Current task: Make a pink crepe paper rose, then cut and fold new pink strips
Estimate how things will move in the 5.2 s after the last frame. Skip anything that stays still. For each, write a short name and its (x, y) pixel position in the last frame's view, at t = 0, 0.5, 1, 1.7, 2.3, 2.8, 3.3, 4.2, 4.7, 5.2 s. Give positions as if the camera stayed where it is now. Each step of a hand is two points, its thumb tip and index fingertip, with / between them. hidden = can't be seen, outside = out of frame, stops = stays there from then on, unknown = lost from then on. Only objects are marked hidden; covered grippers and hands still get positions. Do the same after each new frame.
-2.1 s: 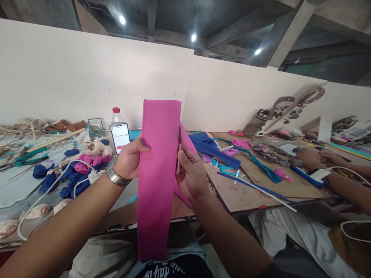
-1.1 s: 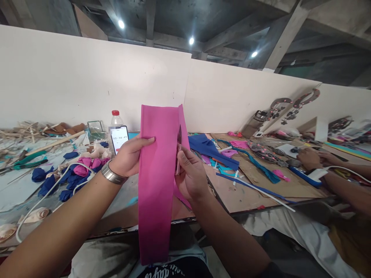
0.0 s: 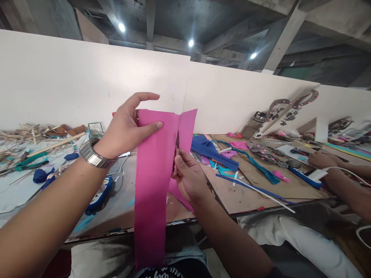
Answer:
pink crepe paper strip: (152, 185) (161, 200) (152, 203) (150, 203) (151, 205) (153, 205) stops
pink crepe paper strip: (185, 143) (197, 154) (189, 159) (192, 160) (193, 161) (194, 163) (194, 163) (196, 162) stops
small thread snips: (176, 153) (183, 161) (176, 165) (173, 167) (174, 167) stops
left hand: (158, 127)/(158, 98) (168, 123)/(178, 103) (160, 108)/(171, 96) (154, 92)/(164, 90) (162, 152)/(183, 139) (163, 151)/(183, 137) (164, 151)/(184, 136) (165, 152)/(185, 136) (163, 152)/(188, 137) (165, 154)/(189, 137)
right hand: (175, 156)/(172, 150) (182, 166)/(177, 161) (176, 172)/(170, 166) (172, 176)/(166, 174) (173, 176)/(168, 177) (174, 178)/(168, 177) (174, 177)/(168, 176) (174, 177)/(168, 174) (175, 175)/(167, 173) (175, 175)/(167, 171)

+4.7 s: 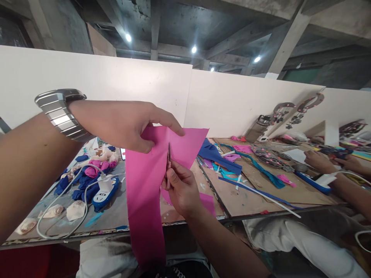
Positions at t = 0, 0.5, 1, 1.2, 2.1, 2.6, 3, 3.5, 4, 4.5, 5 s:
pink crepe paper strip: (144, 195) (144, 195) (143, 196) (143, 196) (138, 199) (136, 201) (149, 191) (164, 170) (160, 122) (169, 134) (169, 134)
pink crepe paper strip: (188, 154) (188, 154) (191, 153) (190, 153) (191, 154) (192, 154) (191, 155) (186, 113) (165, 111) (143, 143) (136, 158)
small thread snips: (169, 160) (169, 159) (171, 157) (172, 156) (173, 153) (172, 154) (170, 164) (175, 162) (180, 158) (183, 156) (193, 158)
left hand: (154, 144)/(181, 131) (156, 145)/(182, 130) (154, 148)/(187, 132) (155, 147)/(186, 134) (155, 149)/(186, 136) (155, 151)/(187, 138) (153, 129)/(182, 109) (146, 98)/(153, 60) (125, 93)/(124, 90) (106, 131)/(98, 131) (105, 149)/(104, 157)
right hand: (168, 168)/(161, 167) (168, 168)/(161, 165) (170, 166)/(165, 165) (170, 166)/(164, 162) (171, 161)/(168, 166) (171, 161)/(168, 168) (172, 167)/(165, 161) (162, 170)/(161, 169) (170, 134)/(171, 129) (183, 159)/(181, 156) (192, 160)/(196, 156)

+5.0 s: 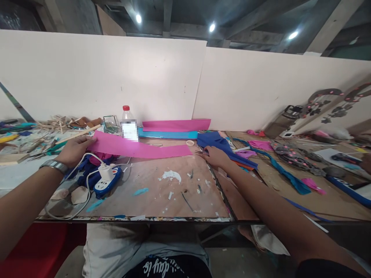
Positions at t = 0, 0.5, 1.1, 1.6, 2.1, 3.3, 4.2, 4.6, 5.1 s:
pink crepe paper strip: (139, 150) (141, 153) (136, 153) (135, 153) (145, 161) (138, 161) (138, 160) stops
left hand: (105, 140)/(106, 147) (101, 146)/(94, 149) (94, 152)/(87, 154) (88, 147)/(82, 147) unknown
right hand: (200, 154)/(205, 150) (195, 155)/(199, 146) (175, 147)/(175, 144) (182, 154)/(184, 156) (191, 163)/(190, 162) (193, 165)/(189, 161) (189, 161)/(187, 161) (189, 163)/(188, 162) (189, 164)/(185, 165)

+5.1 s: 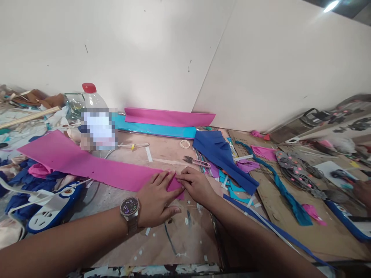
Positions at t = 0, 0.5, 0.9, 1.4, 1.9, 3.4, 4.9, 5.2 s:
left hand: (181, 211)/(184, 187) (179, 215)/(182, 189) (178, 215)/(181, 189) (179, 214)/(182, 189) (178, 214)/(182, 187) (177, 208)/(177, 181) (176, 214)/(176, 189) (176, 215)/(180, 188)
right hand: (179, 178)/(173, 179) (178, 180)/(174, 180) (181, 184)/(173, 183) (185, 186)/(174, 188) (184, 185)/(174, 187) (188, 185)/(180, 189) (192, 185)/(186, 192) (193, 186)/(187, 193)

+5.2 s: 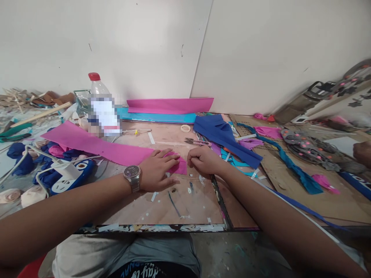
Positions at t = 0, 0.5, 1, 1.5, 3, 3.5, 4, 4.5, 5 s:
small thread snips: (197, 142) (197, 142) (197, 142) (197, 142) (189, 151) (188, 151) (188, 151) (183, 148) (183, 148)
right hand: (195, 160)/(189, 166) (194, 159)/(185, 164) (192, 158)/(184, 158) (186, 159)/(182, 156) (193, 152)/(186, 149) (194, 151)/(186, 149) (194, 152)/(186, 150) (184, 161)/(177, 162) (182, 163)/(175, 163)

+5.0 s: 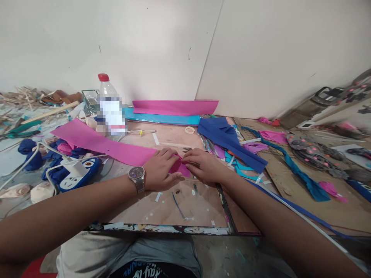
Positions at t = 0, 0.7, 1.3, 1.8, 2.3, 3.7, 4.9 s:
right hand: (187, 164)/(179, 164) (188, 163)/(180, 163) (192, 165)/(181, 167) (192, 165)/(180, 165) (192, 165)/(180, 165) (194, 166)/(186, 171) (195, 166)/(185, 169)

